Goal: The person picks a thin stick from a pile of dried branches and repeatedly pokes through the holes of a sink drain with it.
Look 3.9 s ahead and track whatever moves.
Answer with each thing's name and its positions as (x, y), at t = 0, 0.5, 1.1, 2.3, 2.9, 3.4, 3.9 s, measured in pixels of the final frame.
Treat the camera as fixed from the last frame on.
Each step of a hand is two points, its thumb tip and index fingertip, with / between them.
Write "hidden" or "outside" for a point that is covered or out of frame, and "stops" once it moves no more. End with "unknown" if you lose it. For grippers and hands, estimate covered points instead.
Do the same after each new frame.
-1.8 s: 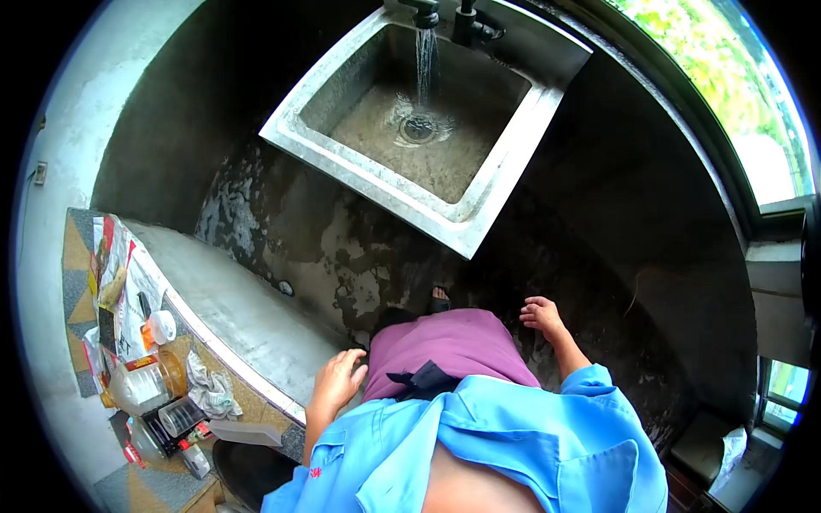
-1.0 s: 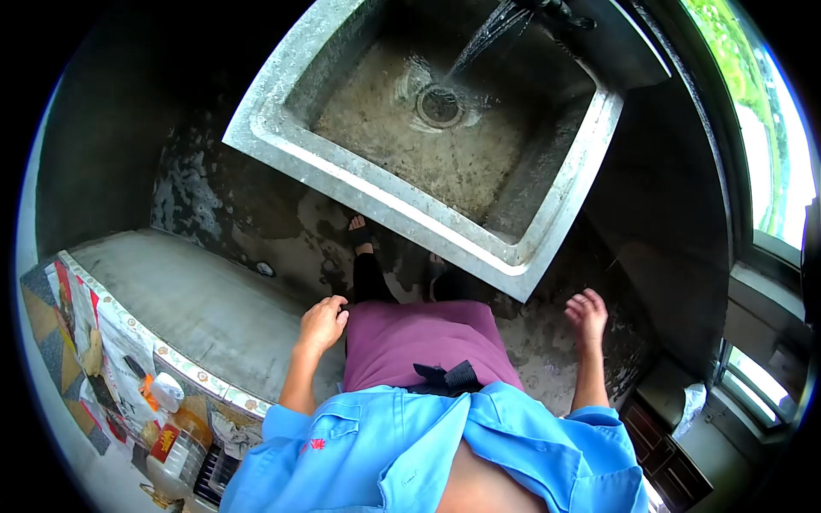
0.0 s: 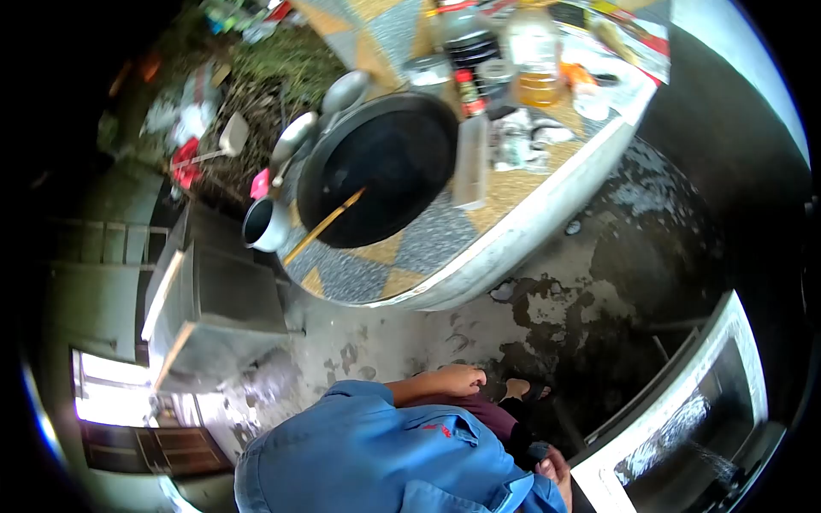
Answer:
left hand: (476, 390)/(480, 383) (335, 382)/(341, 380) (295, 368)/(301, 367) (227, 257)/(231, 253) (230, 208)/(232, 208) (247, 186)/(248, 186) (253, 184)/(253, 186)
right hand: (544, 460)/(540, 449) (390, 413)/(395, 407) (303, 324)/(306, 327) (238, 248)/(241, 248) (241, 195)/(243, 196) (264, 187)/(265, 189) (252, 187)/(254, 190)

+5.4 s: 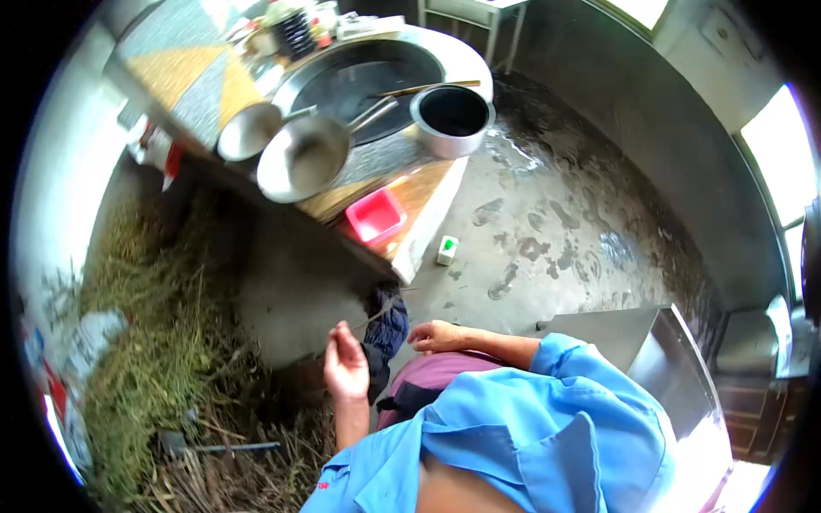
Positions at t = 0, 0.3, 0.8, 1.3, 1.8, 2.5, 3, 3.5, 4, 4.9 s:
thin dry twig: (375, 315) (548, 240) (618, 177) (618, 103) (582, 44) outside outside (475, 1) stops
left hand: (328, 339)/(333, 329) (492, 229)/(502, 229) (593, 172)/(594, 180) (594, 106)/(593, 113) (561, 48)/(561, 51) (516, 5)/(516, 4) (487, 22)/(481, 24) (523, 42)/(520, 46) (511, 46)/(510, 51) unknown
right hand: (417, 348)/(408, 341) (566, 240)/(552, 231) (637, 178)/(632, 177) (628, 100)/(625, 101) (588, 40)/(586, 41) outside outside (479, 3)/(478, 2) stops

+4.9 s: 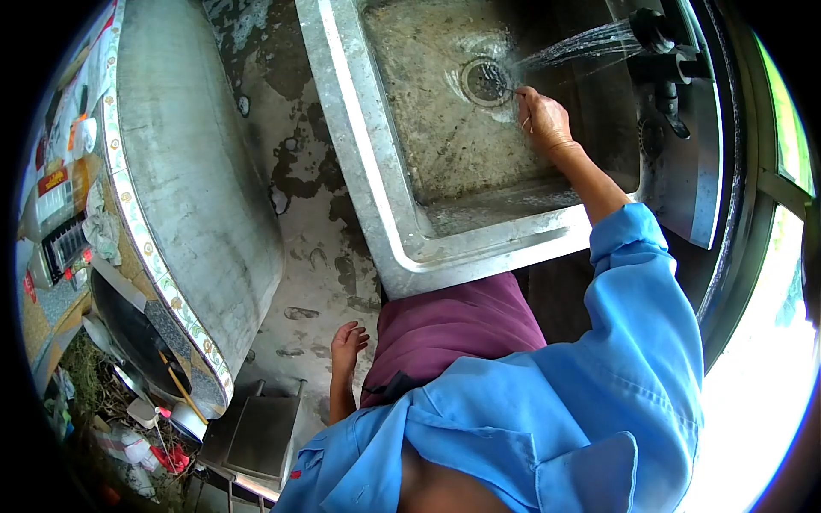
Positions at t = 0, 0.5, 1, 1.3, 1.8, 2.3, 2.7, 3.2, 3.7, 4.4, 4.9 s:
thin dry twig: (513, 91) (497, 87) (509, 85) (519, 93) (499, 64) (511, 72) (505, 72) (511, 82) (506, 81) (517, 78) (514, 82)
right hand: (522, 99)/(521, 95) (503, 93)/(502, 92) (517, 94)/(516, 89) (531, 104)/(529, 96) (500, 83)/(503, 83) (521, 90)/(516, 88) (512, 88)/(513, 87) (519, 92)/(517, 89) (514, 93)/(511, 89) (527, 94)/(527, 89) (525, 97)/(522, 92)

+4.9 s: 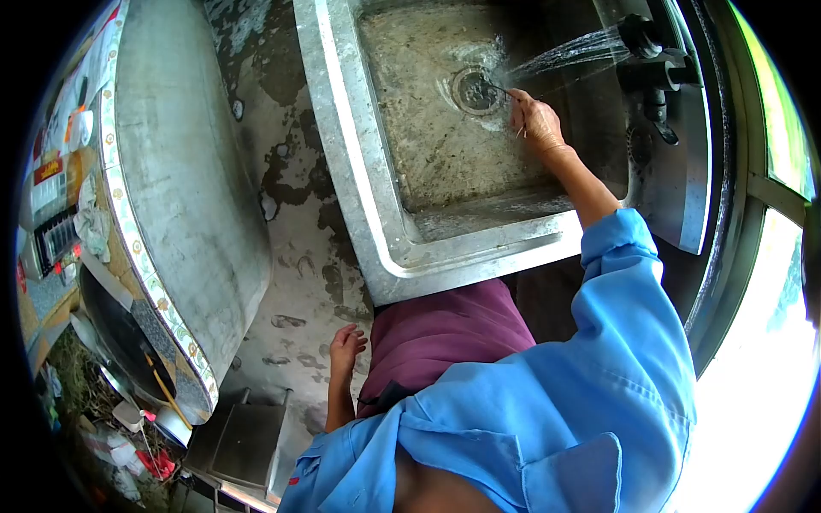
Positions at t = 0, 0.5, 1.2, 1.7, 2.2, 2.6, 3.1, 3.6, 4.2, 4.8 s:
thin dry twig: (504, 90) (505, 109) (504, 79) (504, 98) (499, 81) (498, 79) (494, 86) (511, 89) (504, 88) (517, 92)

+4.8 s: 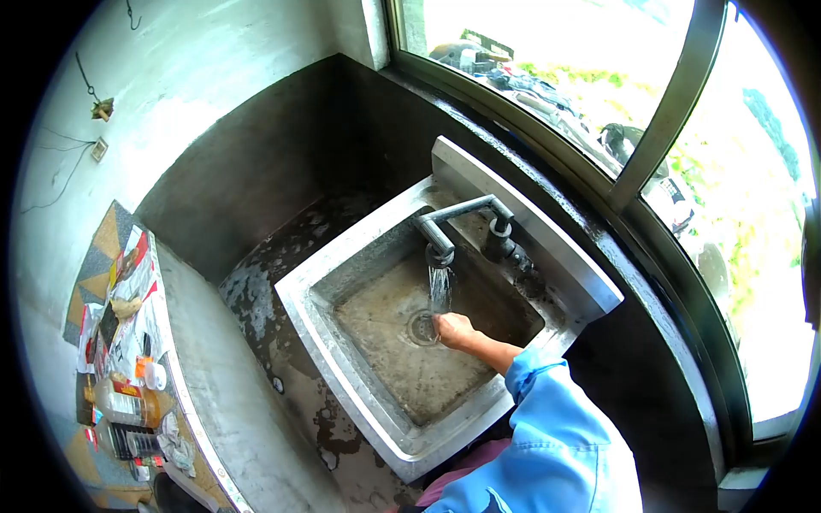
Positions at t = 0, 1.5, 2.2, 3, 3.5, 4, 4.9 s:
left hand: (399, 490)/(401, 490) outside outside/(407, 512) stops
right hand: (440, 329)/(443, 330) (445, 326)/(446, 326) (438, 326)/(439, 325) (428, 318)/(429, 316) (448, 326)/(447, 323) (433, 326)/(435, 324) (445, 317)/(445, 318)

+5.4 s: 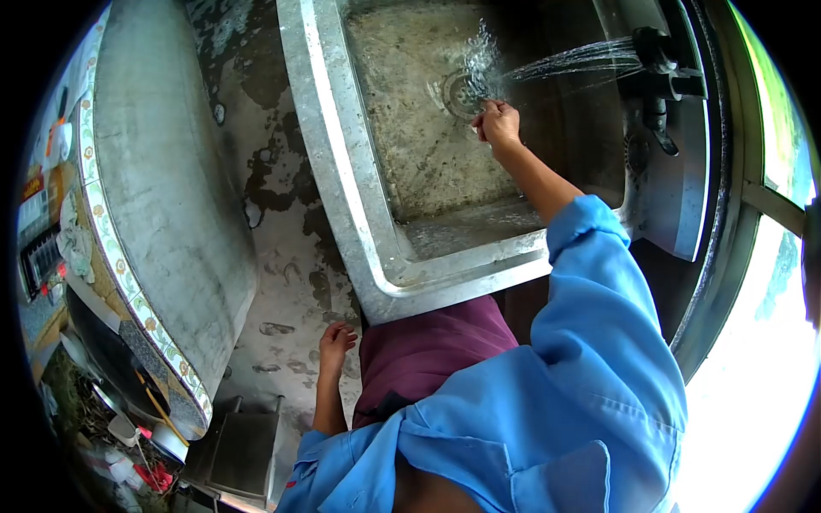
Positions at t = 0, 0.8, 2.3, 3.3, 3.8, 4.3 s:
thin dry twig: (482, 105) (497, 85) (503, 97) (503, 104) hidden hidden
left hand: (343, 328)/(345, 322) (344, 327)/(345, 321) (349, 331)/(349, 325) (376, 312)/(378, 305) (375, 319)/(378, 314) (365, 318)/(368, 313)
right hand: (485, 100)/(477, 103) (510, 95)/(508, 91) (511, 103)/(507, 103) (506, 110)/(503, 108) (523, 100)/(518, 100) (523, 110)/(519, 112)

